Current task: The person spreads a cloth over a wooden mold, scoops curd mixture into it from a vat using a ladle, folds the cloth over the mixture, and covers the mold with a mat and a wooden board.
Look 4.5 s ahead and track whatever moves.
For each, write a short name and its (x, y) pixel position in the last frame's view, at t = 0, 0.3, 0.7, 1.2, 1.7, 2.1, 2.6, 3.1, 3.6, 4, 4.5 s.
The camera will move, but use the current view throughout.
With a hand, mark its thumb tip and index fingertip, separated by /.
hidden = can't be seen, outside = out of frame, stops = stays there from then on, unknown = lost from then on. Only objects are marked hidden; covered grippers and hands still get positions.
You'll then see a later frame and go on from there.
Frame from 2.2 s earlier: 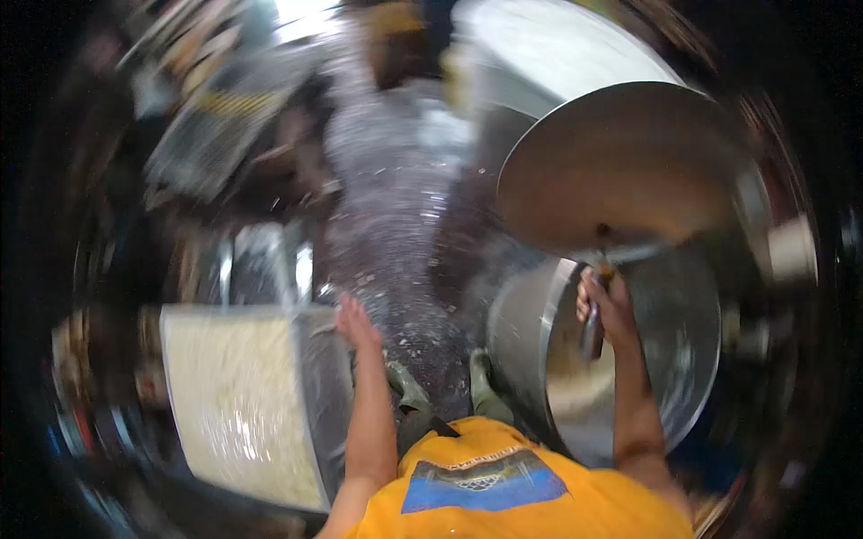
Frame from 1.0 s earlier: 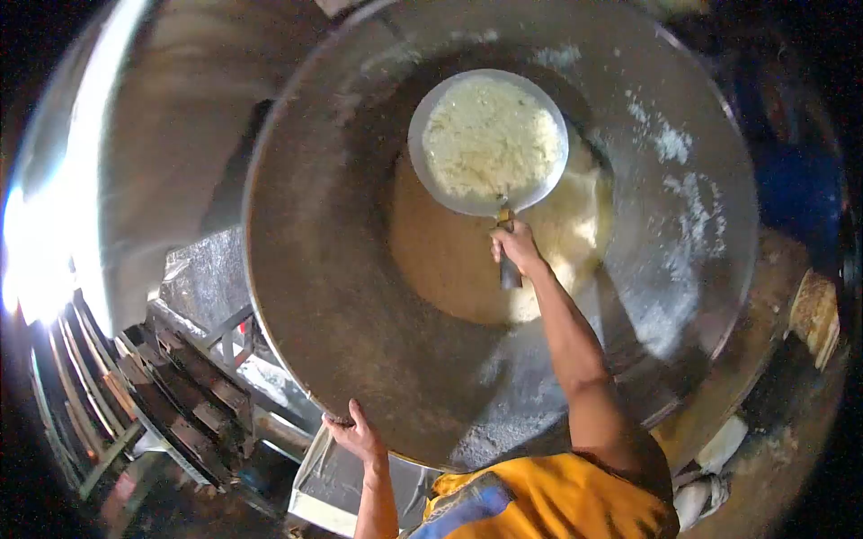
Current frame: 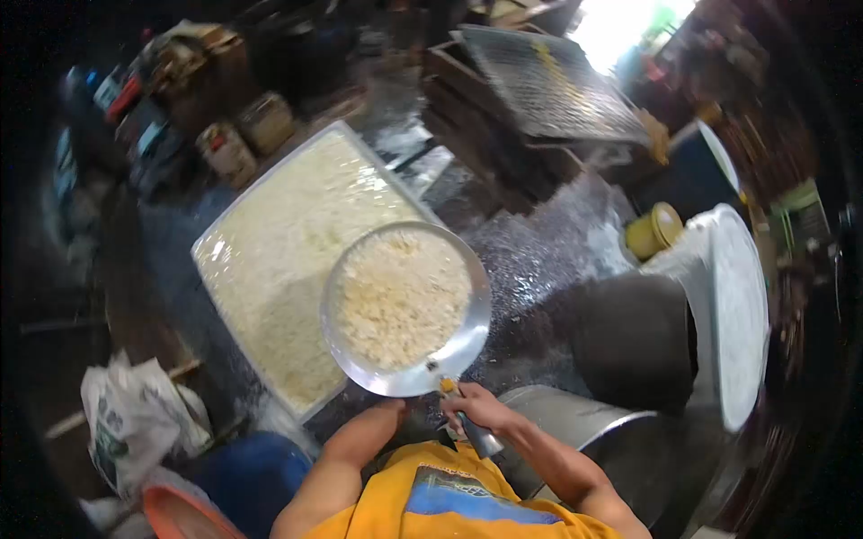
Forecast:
large metal ladle: (407, 310) (326, 298) (360, 256) (596, 270) (633, 404) (629, 397) (616, 405) (609, 411) stops
thin white lining cloth: (307, 256) (307, 256) (307, 256) (307, 256) (307, 256) (307, 256) (307, 256) (307, 256) (350, 297) (368, 328) (404, 397)
left hand: (462, 335)/(468, 336) (447, 320)/(453, 318) (453, 313)/(456, 313) (436, 323)/(443, 324) (346, 476)/(339, 481) (383, 435)/(368, 427) (384, 394)/(386, 395) (374, 369)/(381, 360) (380, 413)/(382, 400) (318, 448)/(318, 434) outside/(217, 527)
right hand: (444, 402)/(448, 410) (387, 363)/(394, 373) (428, 307)/(430, 308) (601, 364)/(622, 352) (648, 428)/(651, 425) (649, 415)/(656, 409) (650, 409)/(655, 400) (471, 418)/(463, 410) (487, 326)/(474, 324) (575, 296)/(563, 294) (695, 234)/(680, 221)

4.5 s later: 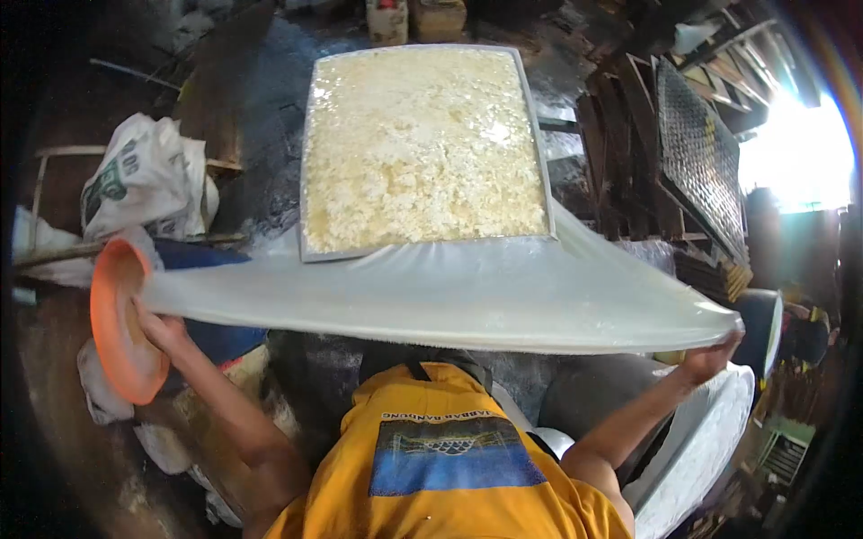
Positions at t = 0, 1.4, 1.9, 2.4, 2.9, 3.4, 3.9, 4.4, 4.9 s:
thin white lining cloth: (426, 256) (420, 167) (422, 170) (420, 144) (408, 54) (421, 123) (419, 101) (419, 33) (430, 126)
left hand: (135, 293)/(145, 278) (301, 97)/(314, 105) (309, 65)/(310, 71) (289, 59)/(281, 58) (189, 117)/(192, 110) (314, 66)/(314, 67) (289, 20)/(286, 24) (263, 97)/(226, 91) (270, 240)/(274, 230)
right hand: (737, 335)/(733, 316) (540, 125)/(540, 129) (534, 57)/(533, 60) (544, 39)/(549, 40) (626, 62)/(627, 62) (511, 49)/(515, 49) outside/(555, 6) (648, 76)/(650, 82) (573, 217)/(569, 210)

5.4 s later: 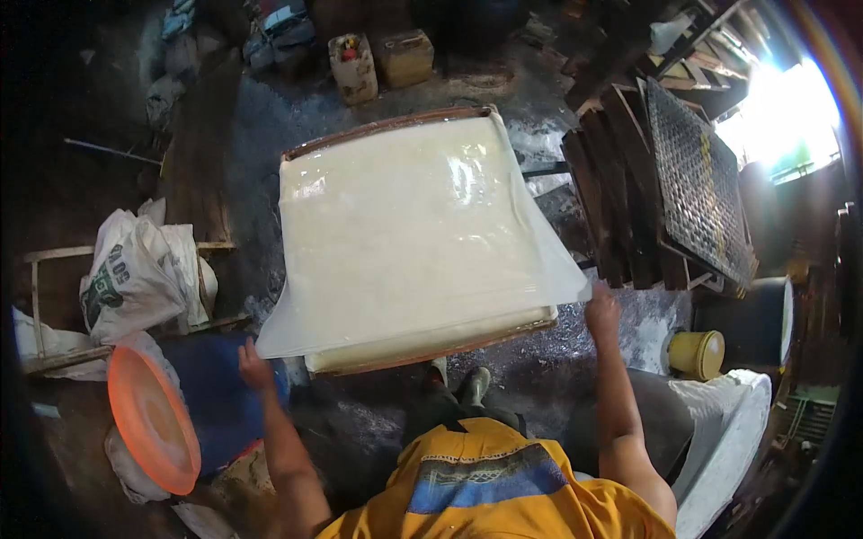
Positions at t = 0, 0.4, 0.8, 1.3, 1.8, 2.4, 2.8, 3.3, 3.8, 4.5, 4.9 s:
thin white lining cloth: (415, 243) (413, 239) (416, 235) (534, 204) (534, 204) (534, 204) (534, 204) (534, 204) (579, 203) (604, 207) (452, 232)
black woven mat with yellow stripe: (699, 182) (699, 182) (699, 182) (699, 183) (657, 233) (472, 211) (413, 238) (404, 233) stops
left hand: (270, 350)/(264, 340) (291, 340)/(285, 330) (309, 352)/(304, 344) (310, 301)/(296, 295) (621, 224)/(617, 219) (373, 309)/(361, 273) (324, 304)/(306, 292) (313, 295)/(292, 280) (523, 153)/(519, 137) (545, 137)/(541, 128) (279, 254)/(282, 257)
right hand: (585, 303)/(583, 298) (571, 323)/(571, 323) (551, 328)/(552, 324) (683, 231)/(691, 217) (697, 291)/(704, 276) (631, 265)/(633, 269) (531, 268)/(540, 271) (556, 269)/(567, 269) (549, 256)/(535, 254) (590, 253)/(589, 245) (432, 341)/(439, 307)

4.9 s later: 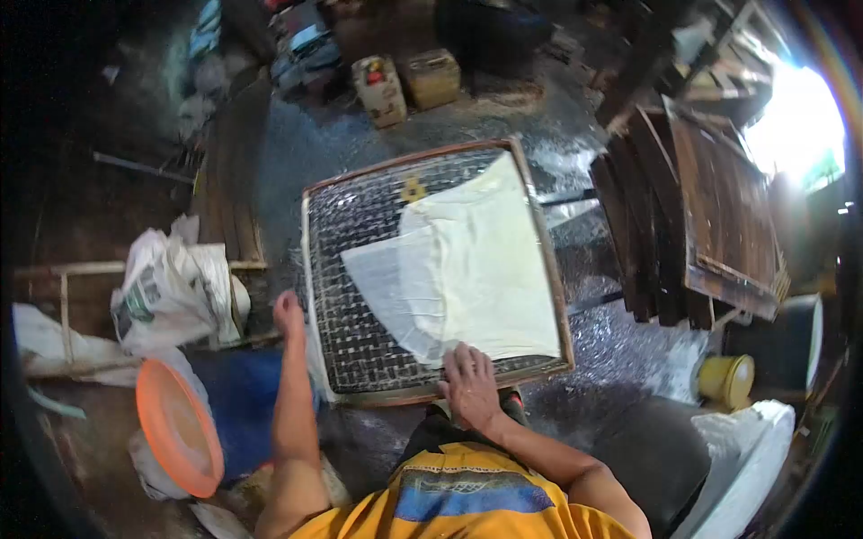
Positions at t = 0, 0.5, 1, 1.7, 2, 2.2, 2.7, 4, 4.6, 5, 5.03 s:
thin white lining cloth: (465, 276) (341, 339) (323, 325) (414, 288) (435, 258) (435, 258) (435, 258) (435, 258) hidden hidden hidden
brown wooden board: (721, 209) (721, 209) (721, 209) (721, 209) (721, 209) (721, 209) (722, 205) (454, 306) (423, 289) (432, 285) (431, 285)
left hand: (301, 293)/(305, 295) (323, 357)/(335, 347) (331, 359)/(338, 350) (365, 248)/(345, 223) (423, 257)/(405, 228) (403, 230)/(388, 214) (628, 185)/(619, 183) (350, 392)/(356, 385) (300, 363)/(314, 354) (322, 357)/(324, 349) (324, 355)/(327, 348)
right hand: (445, 383)/(451, 352) (316, 294)/(309, 273) (313, 262)/(308, 252) (619, 452)/(628, 449) (573, 495)/(577, 494) (602, 451)/(606, 450) (779, 278)/(775, 285) (636, 363)/(630, 365) (585, 315)/(576, 314) stops

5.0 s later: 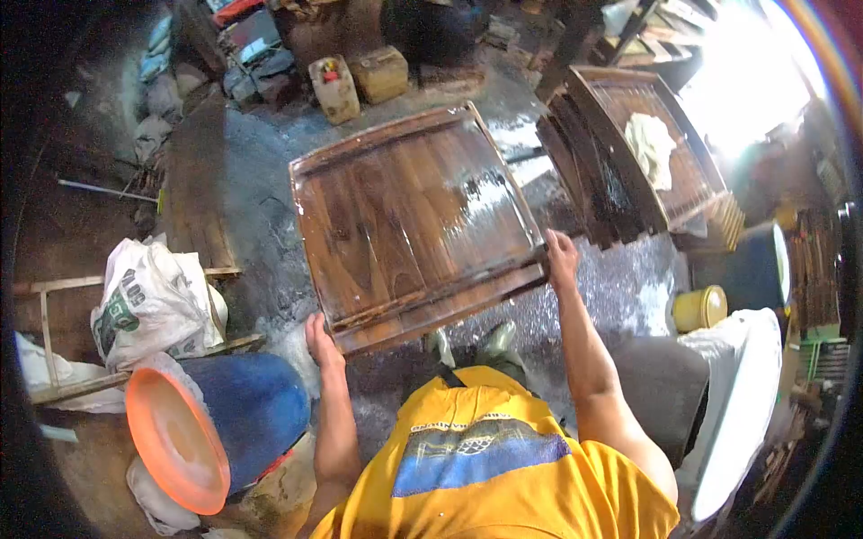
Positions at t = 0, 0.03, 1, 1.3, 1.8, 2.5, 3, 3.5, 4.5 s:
brown wooden board: (415, 226) (415, 227) (420, 220) (483, 186) stops
wooden mold with metal grid: (647, 148) (647, 148) (647, 148) (647, 148) (657, 147) (654, 170) (628, 167) (561, 173) (550, 159)
crumpled cream cloth: (650, 148) (650, 148) (650, 148) (650, 148) (649, 148) (633, 173) (612, 184) (539, 192) (497, 163)
left hand: (318, 315)/(318, 311) (321, 313)/(321, 309) (312, 295)/(309, 306) (438, 190)/(423, 183) (634, 161)/(608, 145) (585, 162)/(571, 150) (568, 192)/(552, 167) (475, 228)/(462, 213) (448, 279)/(445, 279)
right hand: (549, 233)/(548, 233) (548, 233)/(546, 234) (596, 295)/(595, 305) (664, 289)/(659, 294) (726, 190)/(722, 188) (712, 263)/(702, 268) (699, 203)/(686, 205) (649, 170)/(636, 172) (627, 196)/(620, 203)

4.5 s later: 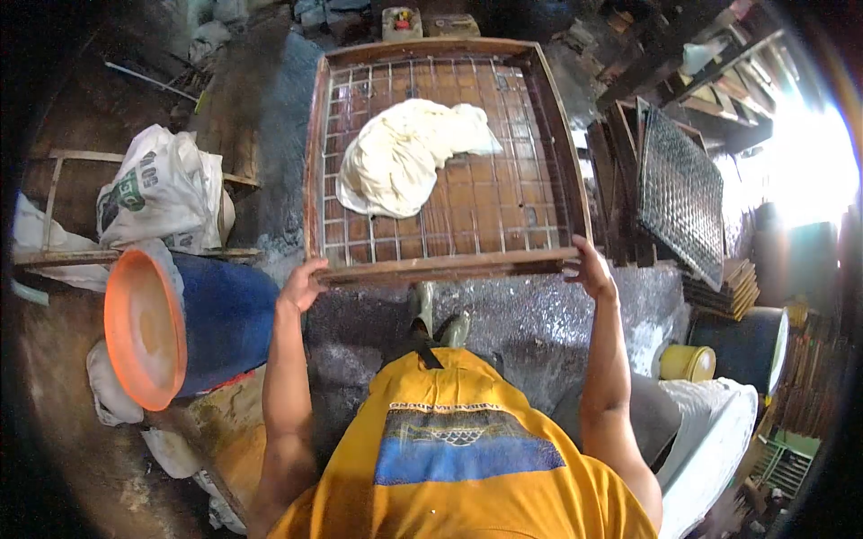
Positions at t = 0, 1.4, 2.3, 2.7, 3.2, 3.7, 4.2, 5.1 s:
wooden mold with metal grid: (442, 162) (461, 187) (497, 206) (425, 162) (442, 130) stops
crumpled cream cloth: (407, 155) (462, 206) (520, 235) (472, 212) (455, 126) (748, 212) (640, 317) (624, 295)
left hand: (320, 260)/(326, 259) (362, 168)/(364, 170) (412, 147)/(410, 146) (385, 144)/(360, 154) (406, 174)/(379, 119) (643, 150)/(650, 129) (673, 284)/(682, 303) (652, 236)/(658, 259)
right hand: (578, 238)/(570, 244) (603, 165)/(614, 129) (628, 140)/(629, 107) (522, 195)/(520, 155) (500, 128)/(499, 106) (802, 314)/(814, 298) (623, 365)/(629, 350) (638, 325)/(651, 281)

